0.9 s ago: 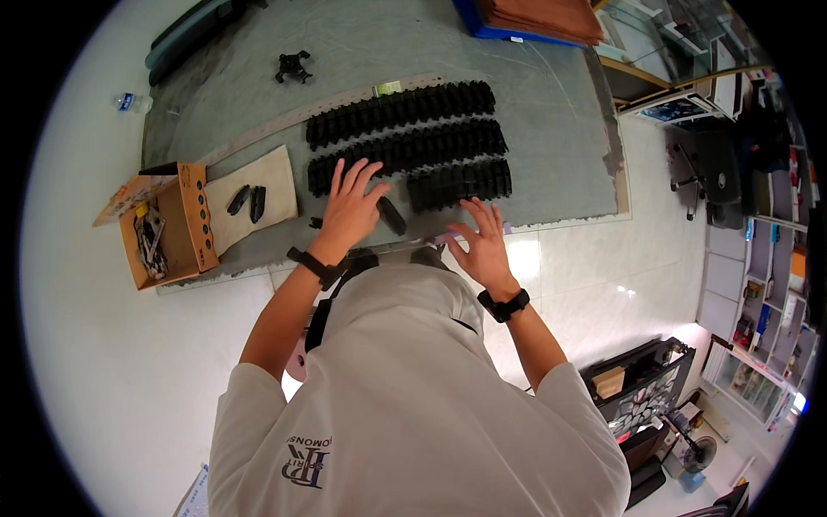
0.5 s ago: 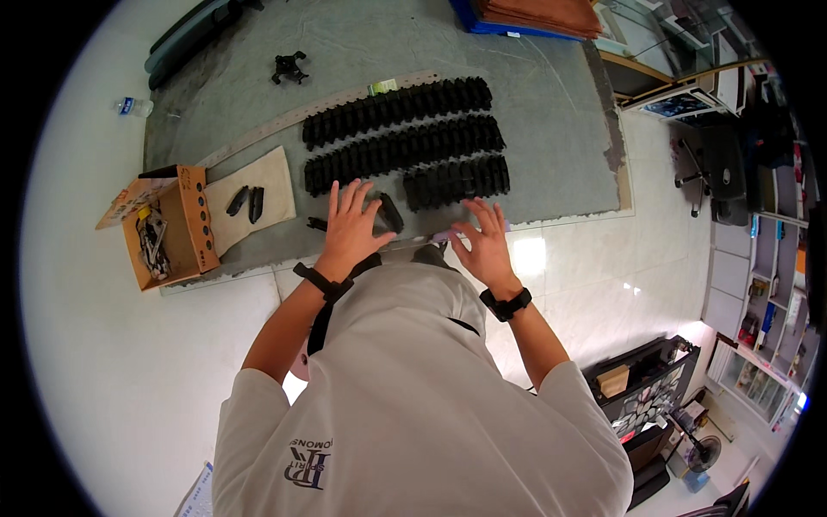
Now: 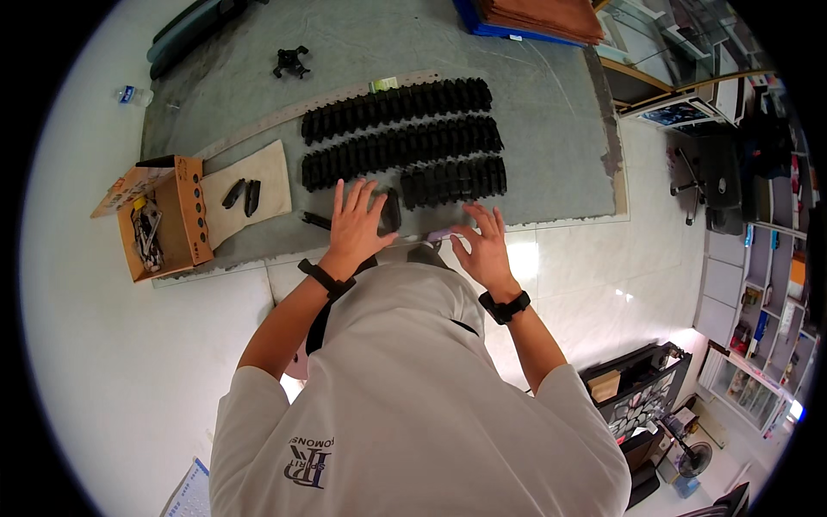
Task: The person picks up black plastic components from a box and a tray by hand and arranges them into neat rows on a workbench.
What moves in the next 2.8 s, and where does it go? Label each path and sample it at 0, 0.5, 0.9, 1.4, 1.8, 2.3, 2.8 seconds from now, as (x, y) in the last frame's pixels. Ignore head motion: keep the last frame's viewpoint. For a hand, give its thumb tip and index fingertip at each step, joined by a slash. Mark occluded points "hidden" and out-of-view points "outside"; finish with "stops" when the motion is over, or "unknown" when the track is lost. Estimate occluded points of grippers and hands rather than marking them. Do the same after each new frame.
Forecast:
black plastic component: (390, 211) (391, 203) (393, 199) stops
black plastic component: (252, 196) (252, 196) (252, 196) (252, 196) (252, 196) (259, 198) (273, 207)
left hand: (392, 231)/(383, 192) (394, 219)/(388, 179) (396, 217)/(382, 185) (396, 219)/(380, 188) (349, 220)/(335, 193) (269, 207)/(255, 193) (276, 217)/(273, 203)
right hand: (454, 235)/(455, 226) (457, 237)/(457, 229) (460, 240)/(461, 233) (455, 238)/(455, 232) (402, 225)/(400, 215) (340, 224)/(339, 215) (334, 223)/(331, 201)

